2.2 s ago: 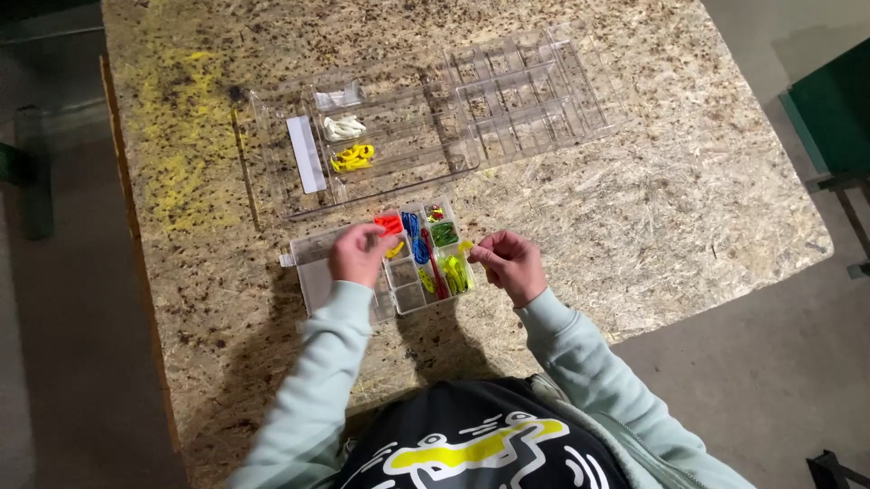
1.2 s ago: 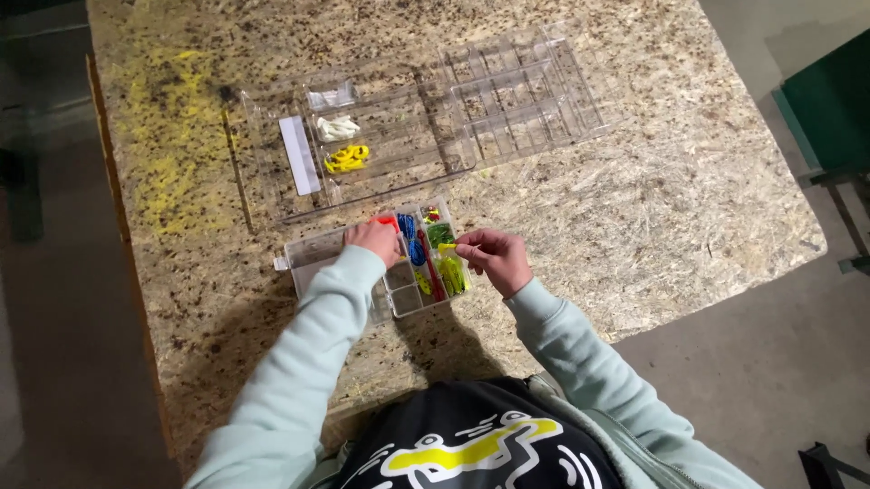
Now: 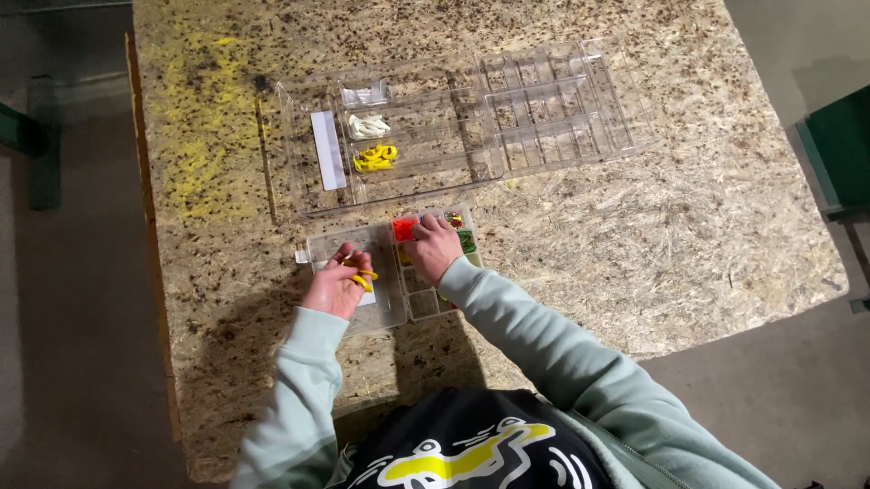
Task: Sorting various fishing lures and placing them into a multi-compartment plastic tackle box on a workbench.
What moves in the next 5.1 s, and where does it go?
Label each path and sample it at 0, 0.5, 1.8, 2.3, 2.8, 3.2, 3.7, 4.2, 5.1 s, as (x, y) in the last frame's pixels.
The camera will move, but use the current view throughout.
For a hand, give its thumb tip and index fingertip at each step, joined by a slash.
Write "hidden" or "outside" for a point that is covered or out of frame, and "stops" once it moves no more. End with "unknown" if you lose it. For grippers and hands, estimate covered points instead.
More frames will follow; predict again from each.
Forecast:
yellow soft plastic lure: (362, 283) (400, 278) (410, 251) (406, 252) hidden hidden hidden hidden hidden
yellow soft plastic lure: (371, 276) (403, 309) (366, 300) (370, 298) (375, 287) (398, 282) (419, 249) (412, 248) (406, 251)
left hand: (357, 270)/(352, 247) (404, 283)/(397, 253) (359, 272)/(365, 250) (364, 271)/(370, 252) (360, 269)/(365, 247) (392, 258)/(393, 230) (419, 268)/(414, 254) (400, 262)/(402, 251) (388, 263)/(388, 256)
right hand: (402, 247)/(410, 250) (433, 242)/(425, 238) (415, 248)/(419, 246) (410, 244)/(419, 248) (431, 235)/(433, 234) (397, 284)/(398, 267) (423, 253)/(424, 239) (420, 246)/(422, 244) (413, 247)/(419, 244)

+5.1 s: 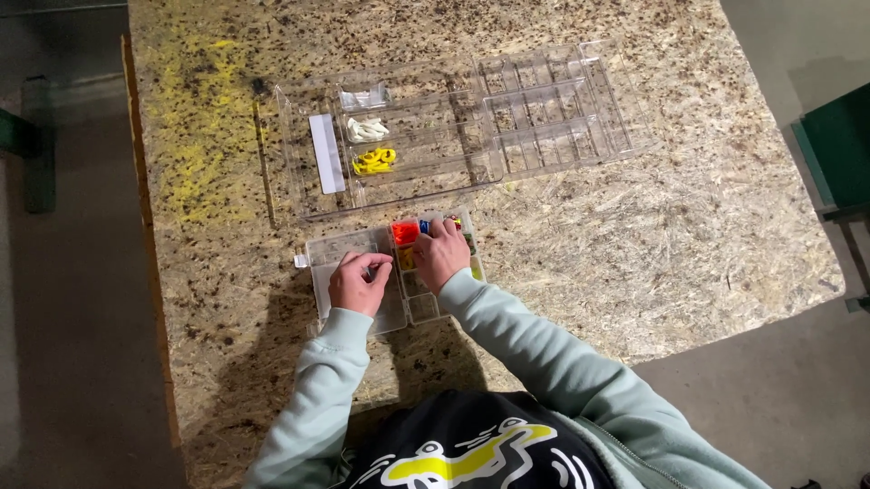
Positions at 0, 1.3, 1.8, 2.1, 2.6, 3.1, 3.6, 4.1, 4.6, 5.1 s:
yellow soft plastic lure: hidden hidden hidden (366, 147) (421, 234) (416, 255) (408, 258) (415, 256) hidden hidden
left hand: (388, 267)/(389, 261) (368, 161)/(370, 154) (369, 158)/(368, 157) (355, 144)/(355, 141) (413, 233)/(409, 230) (409, 264)/(408, 259) (390, 271)/(394, 265) (389, 266)/(403, 255) (365, 203)/(368, 200) (387, 155)/(395, 151)
right hand: (413, 252)/(420, 248) (471, 266)/(472, 265) (468, 268)/(469, 266) (473, 266)/(472, 266) (434, 234)/(435, 222) (422, 261)/(425, 255) (412, 260)/(418, 258) (423, 270)/(428, 271) (451, 248)/(447, 247) (472, 264)/(462, 262)

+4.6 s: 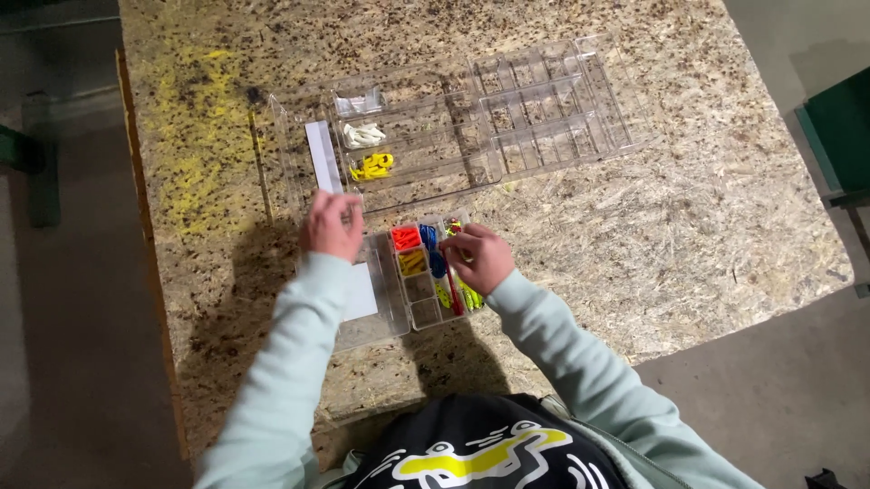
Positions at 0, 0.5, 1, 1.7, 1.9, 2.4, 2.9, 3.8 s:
yellow soft plastic lure: hidden hidden hidden (380, 160) (413, 208) (415, 260) (411, 263) hidden
left hand: (358, 209)/(361, 205) (380, 158)/(388, 154) (383, 160)/(383, 162) (366, 150)/(363, 150) (396, 201)/(397, 199) (384, 250)/(382, 240) (377, 258)/(381, 251) (358, 226)/(356, 226)
right hand: (447, 250)/(442, 249) (468, 266)/(458, 264) (460, 269)/(450, 267) (455, 258)/(448, 252) (440, 236)/(445, 214) (425, 257)/(429, 255) (415, 262)/(421, 262) (462, 230)/(462, 227)

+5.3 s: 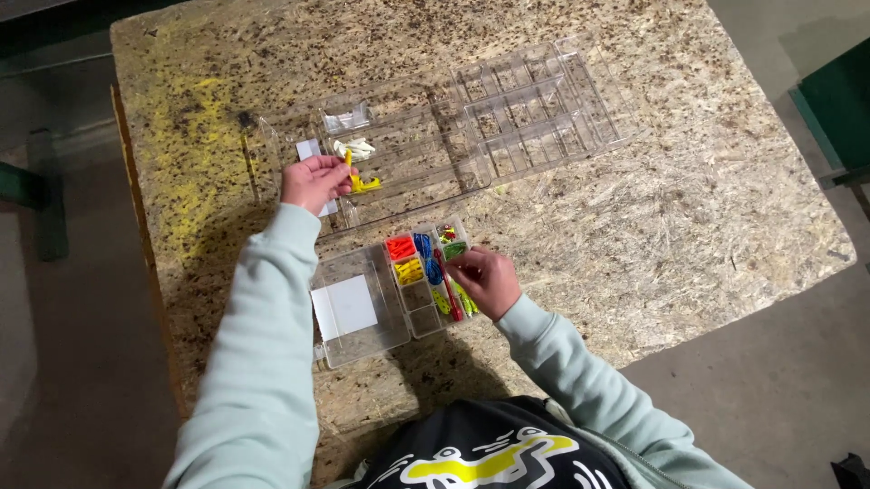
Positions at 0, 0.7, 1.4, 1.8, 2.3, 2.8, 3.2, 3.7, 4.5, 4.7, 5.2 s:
yellow soft plastic lure: (351, 164) (411, 268) (407, 271) hidden hidden hidden hidden hidden hidden hidden hidden
yellow soft plastic lure: hidden hidden hidden hidden hidden hidden hidden (358, 161) (413, 260) (410, 267) (414, 267)
left hand: (348, 166)/(344, 165) (409, 277)/(408, 266) (366, 264)/(366, 258) (348, 229)/(345, 230) (362, 185)/(367, 180) (360, 185)/(365, 181) (366, 185)/(368, 187) (358, 166)/(356, 162) (409, 271)/(408, 257) (406, 275)/(406, 270) (399, 278)/(405, 270)
right hand: (447, 270)/(446, 266) (422, 268)/(419, 262) (414, 277)/(420, 274) (414, 285)/(423, 285) (445, 258)/(447, 264) (451, 261)/(453, 267) (454, 263)/(453, 267) (452, 266)/(453, 271) (421, 264)/(422, 257) (413, 275)/(412, 269) (427, 268)/(423, 266)

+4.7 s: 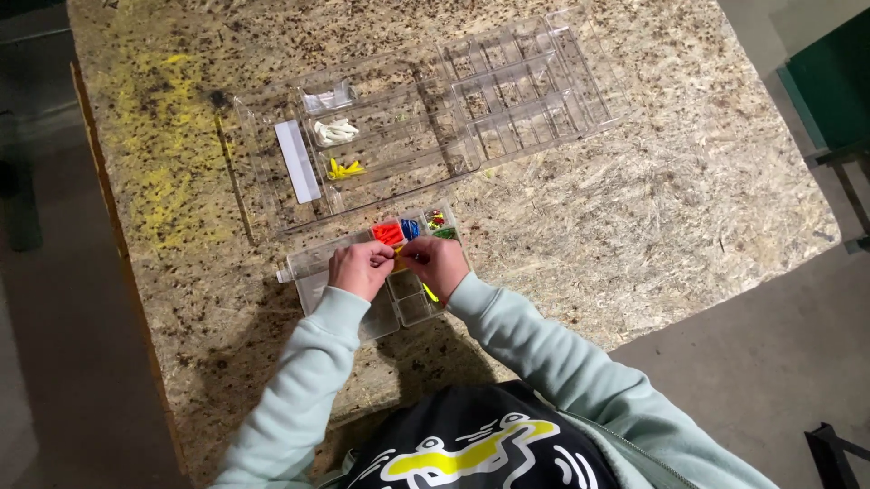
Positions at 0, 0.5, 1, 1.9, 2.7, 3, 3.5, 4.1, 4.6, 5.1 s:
yellow soft plastic lure: hidden hidden hidden (347, 157) (400, 244) (398, 253) (400, 250) hidden hidden hidden
yellow soft plastic lure: hidden hidden hidden hidden (343, 161) (343, 161) (343, 161) (346, 159) (345, 156) (397, 254)
left hand: (394, 260)/(394, 255) (387, 263)/(392, 255) (333, 175)/(331, 166) (335, 156)/(335, 156) (392, 246)/(390, 245) (388, 260)/(387, 261) (389, 259)/(389, 257) (339, 163)/(334, 160) (333, 159)/(334, 161) (386, 259)/(384, 258)
right hand: (402, 260)/(400, 254) (415, 252)/(411, 250) (413, 258)/(411, 254) (439, 249)/(438, 248) (430, 241)/(426, 226) (428, 253)/(424, 247) (406, 273)/(406, 260) (431, 253)/(427, 248) (442, 252)/(438, 252) (446, 250)/(445, 249)

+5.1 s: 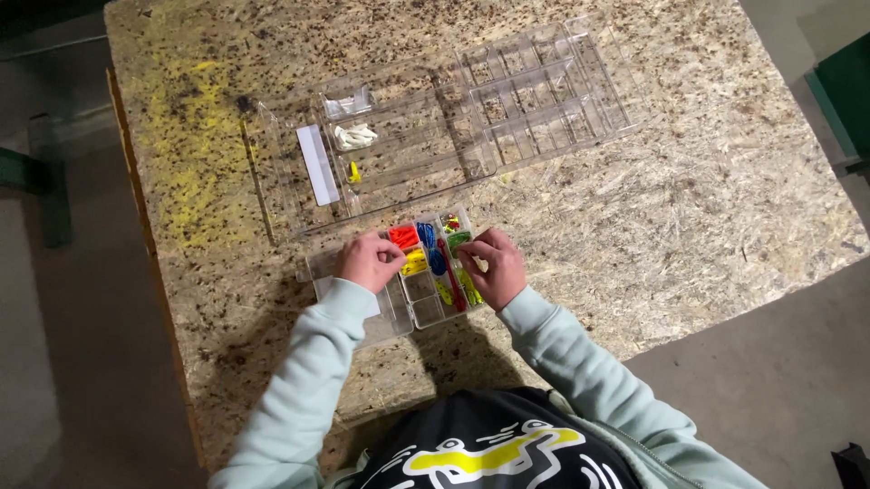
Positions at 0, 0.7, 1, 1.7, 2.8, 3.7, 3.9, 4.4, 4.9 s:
yellow soft plastic lure: (353, 173) (353, 173) (353, 173) hidden (417, 254) (415, 256) (416, 255) hidden hidden
left hand: (402, 260)/(400, 259) (404, 262)/(403, 261) (389, 248)/(385, 243) (351, 165)/(347, 161) (412, 257)/(412, 250) (400, 267)/(400, 261) (406, 266)/(404, 262) (381, 229)/(376, 233) (354, 135)/(352, 119)
right hand: (461, 253)/(460, 252) (419, 273)/(417, 249) (418, 279)/(417, 254) (459, 262)/(456, 256) (463, 264)/(461, 262) (417, 286)/(415, 261) (413, 287)/(416, 265) (424, 274)/(427, 255) (475, 259)/(471, 252)

